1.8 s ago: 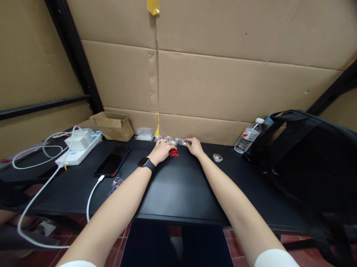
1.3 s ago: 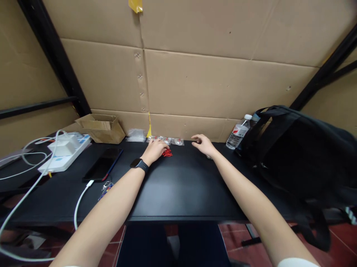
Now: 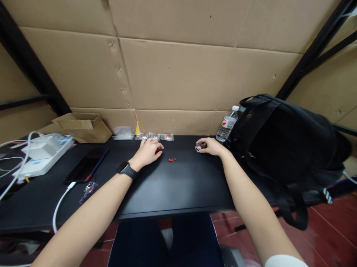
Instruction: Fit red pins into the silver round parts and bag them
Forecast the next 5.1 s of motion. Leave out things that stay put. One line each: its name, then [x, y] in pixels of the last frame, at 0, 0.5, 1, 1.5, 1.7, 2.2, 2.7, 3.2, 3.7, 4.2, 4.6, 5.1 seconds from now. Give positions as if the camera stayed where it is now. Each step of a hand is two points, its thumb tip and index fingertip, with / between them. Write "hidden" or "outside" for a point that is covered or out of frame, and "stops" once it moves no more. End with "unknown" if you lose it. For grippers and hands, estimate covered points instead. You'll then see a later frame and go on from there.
silver round part: [200, 148] [200, 145] [187, 147] [180, 144] [177, 145] [174, 147] [173, 148] [174, 148] [175, 156] [178, 161] stops
red pin: [172, 159] [172, 159] [173, 158] [172, 146] [171, 145] [172, 146] [174, 147] [175, 148] [177, 155] [179, 159] stops
left hand: [160, 151]/[163, 150] [162, 152]/[163, 152] [173, 157]/[171, 159] [171, 147]/[172, 145] [169, 145]/[170, 146] [171, 147]/[172, 149] [171, 148]/[171, 149] [172, 149]/[173, 151] [176, 159]/[176, 156] [156, 153]/[158, 151] [159, 151]/[159, 152] [162, 146]/[162, 148]
right hand: [200, 152]/[196, 144] [198, 150]/[195, 143] [187, 154]/[183, 144] [179, 152]/[179, 139] [177, 153]/[177, 140] [173, 156]/[174, 142] [173, 155]/[175, 143] [175, 151]/[175, 153] [178, 154]/[178, 156] [189, 152]/[187, 151] [200, 152]/[197, 145] [200, 152]/[197, 148]

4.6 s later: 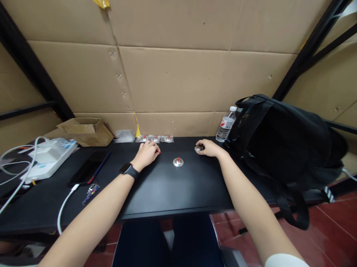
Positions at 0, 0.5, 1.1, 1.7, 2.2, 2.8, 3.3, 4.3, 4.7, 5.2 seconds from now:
silver round part: [178, 162] [178, 162] [178, 162] [178, 162] [178, 162] [178, 162] [178, 162] [179, 159] [175, 150] [174, 151]
red pin: [178, 160] [178, 160] [178, 160] [178, 160] [178, 160] hidden hidden hidden [177, 150] [177, 150]
silver round part: [199, 148] [199, 148] [175, 146] [170, 148] [171, 148] [171, 152] [168, 154] [169, 157] [172, 150] [172, 151]
left hand: [158, 152]/[159, 153] [161, 148]/[162, 150] [169, 149]/[170, 150] [170, 149]/[170, 150] [169, 150]/[170, 151] [169, 147]/[171, 146] [173, 154]/[172, 155] [168, 155]/[168, 158] [171, 150]/[172, 152] [170, 151]/[172, 152]
right hand: [199, 153]/[196, 146] [200, 153]/[196, 149] [177, 154]/[174, 142] [171, 157]/[171, 144] [172, 154]/[173, 151] [174, 153]/[175, 156] [175, 152]/[176, 155] [182, 157]/[180, 159] [176, 149]/[177, 150] [173, 152]/[171, 145]

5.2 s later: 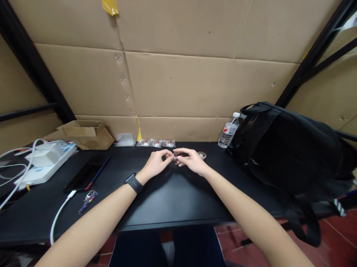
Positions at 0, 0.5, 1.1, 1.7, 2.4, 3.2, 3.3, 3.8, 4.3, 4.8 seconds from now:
silver round part: [177, 157] [176, 156] [178, 154] [178, 154] [178, 154] [178, 154] [178, 154] [178, 154] [177, 154] [189, 146]
red pin: [180, 156] [180, 156] [181, 153] [182, 153] [181, 154] [182, 154] [182, 154] [181, 154] [181, 154] [192, 147]
silver round part: [175, 157] [175, 156] [177, 155] [177, 154] [177, 154] [177, 155] [177, 155] [177, 155] [177, 155] [188, 147]
red pin: [173, 156] [173, 158] [174, 156] [175, 156] [174, 156] [174, 157] [175, 157] [174, 157] [175, 157] [185, 148]
small clear plastic bag: hidden hidden hidden hidden hidden hidden hidden hidden [125, 140] [171, 154]
left hand: [173, 157]/[174, 158] [171, 157]/[171, 155] [122, 143]/[125, 142] [122, 145]/[124, 146] [124, 145]/[124, 140] [122, 145]/[118, 136] [122, 145]/[119, 137] [122, 146]/[121, 140] [121, 142]/[122, 142] [172, 162]/[173, 163]
right hand: [176, 158]/[174, 150] [175, 163]/[175, 151] [177, 160]/[176, 149] [177, 160]/[177, 149] [177, 161]/[176, 149] [177, 161]/[177, 150] [177, 161]/[177, 150] [177, 162]/[176, 150] [177, 161]/[176, 150] [186, 152]/[187, 143]

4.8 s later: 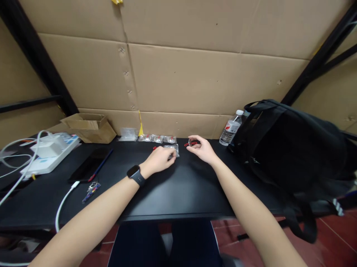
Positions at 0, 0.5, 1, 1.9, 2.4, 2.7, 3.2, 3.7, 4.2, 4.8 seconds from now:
silver round part: [190, 142] [192, 148] [192, 159] [187, 161] [184, 159] [183, 159] [182, 152] [182, 154] stops
red pin: [194, 143] [195, 149] [194, 159] hidden hidden hidden hidden hidden hidden hidden
small clear plastic bag: [172, 150] [181, 153] [182, 154] [179, 154] [178, 154] [178, 154] [180, 152] [178, 152] [178, 156] [179, 159]
left hand: [173, 158]/[174, 158] [180, 172]/[186, 164] [181, 171]/[187, 163] [181, 174]/[187, 167] [180, 174]/[187, 168] [180, 174]/[187, 168] [180, 173]/[187, 167] [182, 171]/[186, 163] [179, 168]/[177, 168] [170, 161]/[174, 161]
right hand: [188, 148]/[188, 139] [189, 154]/[189, 145] [193, 168]/[194, 162] [190, 165]/[187, 161] [186, 163]/[185, 160] [184, 159]/[185, 157] [184, 156]/[187, 152] [185, 156]/[185, 152] [180, 158]/[182, 153] [183, 160]/[183, 159]

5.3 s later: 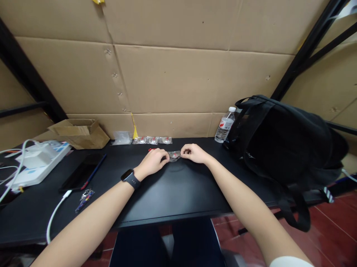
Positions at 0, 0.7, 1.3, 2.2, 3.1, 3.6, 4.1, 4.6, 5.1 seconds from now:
silver round part: [175, 156] [175, 154] [178, 158] [179, 160] [178, 153] [178, 144] [178, 140] stops
small clear plastic bag: [175, 156] [175, 152] [178, 157] [179, 159] [179, 153] [178, 144] [178, 140] stops
left hand: [169, 160]/[169, 162] [169, 155]/[169, 157] [172, 158]/[176, 157] [172, 160]/[175, 152] [175, 168]/[180, 161] [173, 167]/[176, 162] [154, 154]/[155, 153] [156, 157]/[156, 156] [157, 157]/[156, 159]
right hand: [182, 156]/[181, 156] [182, 154]/[184, 153] [186, 159]/[181, 158] [182, 156]/[181, 155] [183, 159]/[180, 158] [179, 153]/[179, 148] [185, 150]/[184, 142] [196, 153]/[193, 146] [196, 154]/[194, 146]

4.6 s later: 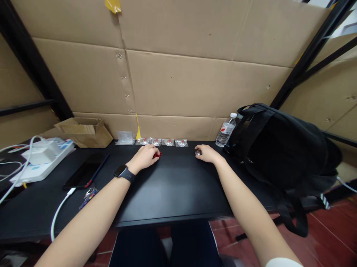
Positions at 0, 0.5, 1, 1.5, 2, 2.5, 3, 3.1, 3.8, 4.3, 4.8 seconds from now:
silver round part: [199, 152] [199, 152] [199, 151] [199, 152] [189, 148] [173, 151] [172, 152] [173, 152] [173, 156] [177, 163] [180, 165]
red pin: hidden [159, 157] [161, 152] [164, 152] [166, 152] hidden hidden hidden [175, 156] [178, 161] [180, 164]
left hand: [159, 158]/[159, 157] [160, 158]/[159, 160] [162, 154]/[162, 155] [163, 153]/[164, 153] [165, 151]/[165, 152] [171, 153]/[172, 153] [170, 153]/[172, 154] [170, 153]/[171, 153] [171, 151]/[174, 149] [161, 150]/[164, 151] [158, 156]/[160, 156]
right hand: [197, 156]/[194, 149] [198, 157]/[196, 149] [198, 155]/[196, 150] [199, 156]/[196, 150] [188, 153]/[185, 147] [172, 158]/[173, 147] [172, 160]/[172, 149] [172, 159]/[173, 149] [176, 157]/[176, 158] [181, 159]/[181, 161] [200, 158]/[197, 152]

